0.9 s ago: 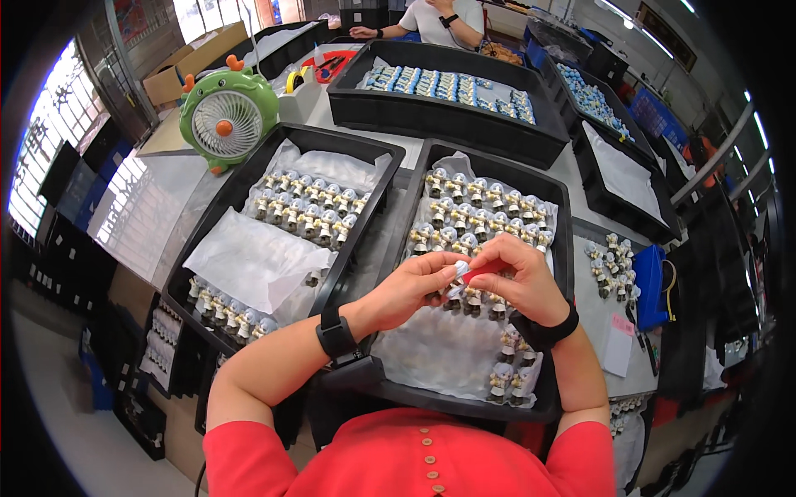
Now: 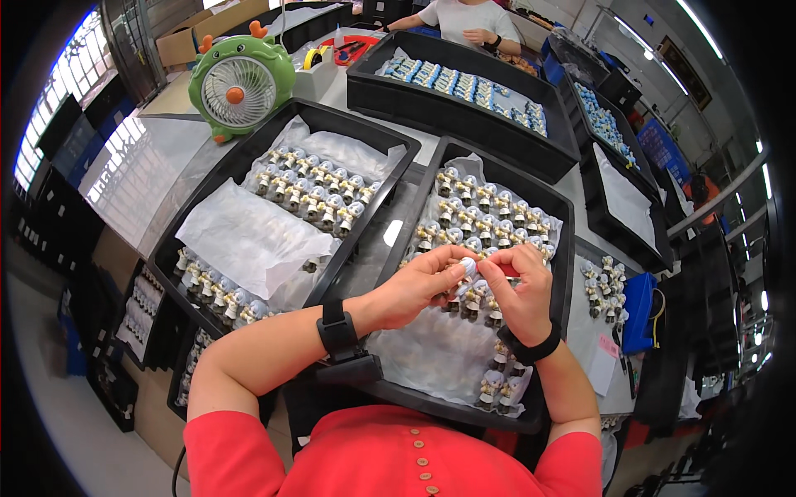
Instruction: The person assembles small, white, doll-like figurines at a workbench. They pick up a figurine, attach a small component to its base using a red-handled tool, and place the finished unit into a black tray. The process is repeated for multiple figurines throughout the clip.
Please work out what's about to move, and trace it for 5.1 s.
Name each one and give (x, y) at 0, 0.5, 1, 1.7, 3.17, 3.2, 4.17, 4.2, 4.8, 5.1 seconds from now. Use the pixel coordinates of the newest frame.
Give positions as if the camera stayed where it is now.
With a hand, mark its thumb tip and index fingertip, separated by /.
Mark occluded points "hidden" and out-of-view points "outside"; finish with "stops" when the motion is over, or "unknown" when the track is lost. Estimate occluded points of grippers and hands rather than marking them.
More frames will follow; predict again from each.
white and gold doll figurine: (464, 273) (467, 273) (472, 273) (464, 270) (467, 274) (469, 275) (458, 279) (458, 279) (447, 275) (445, 271)
small red-handled tool: (506, 270) (511, 265) (518, 262) (502, 272) (506, 271) (510, 265) (584, 251) (588, 256) (569, 305) (569, 305)
left hand: (468, 265)/(479, 262) (469, 266)/(478, 262) (470, 264)/(481, 257) (462, 263)/(471, 253) (468, 266)/(477, 255) (469, 267)/(478, 256) (460, 265)/(468, 253) (460, 266)/(468, 254) (448, 266)/(461, 253) (444, 262)/(456, 249)
right hand: (486, 265)/(494, 266) (490, 263)/(498, 265) (497, 255)/(504, 260) (484, 262)/(493, 265) (493, 262)/(501, 265) (494, 259)/(502, 262) (583, 248)/(581, 251) (588, 256)/(587, 259) (543, 335)/(551, 331) (537, 335)/(546, 328)

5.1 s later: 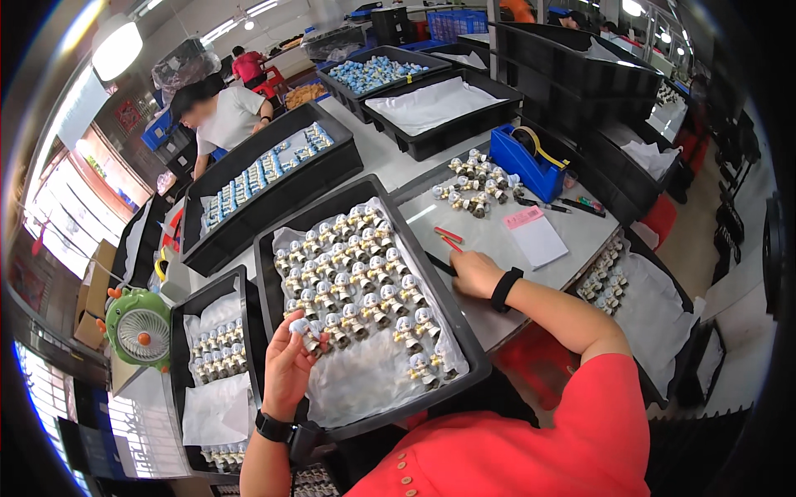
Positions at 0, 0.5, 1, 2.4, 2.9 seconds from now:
white and gold doll figurine: (306, 333) (310, 328) (302, 324) (318, 331) (327, 336)
thin black stick tool: (440, 265) (447, 237) (313, 296) hidden hidden
left hand: (294, 331)/(301, 312) (300, 329)/(304, 304) (291, 325)/(294, 300) (303, 323)/(320, 314) (314, 326)/(329, 322)
right hand: (456, 279)/(459, 266) (454, 243)/(457, 245) (324, 303)/(307, 288) (342, 314)/(307, 316) (354, 316)/(319, 320)

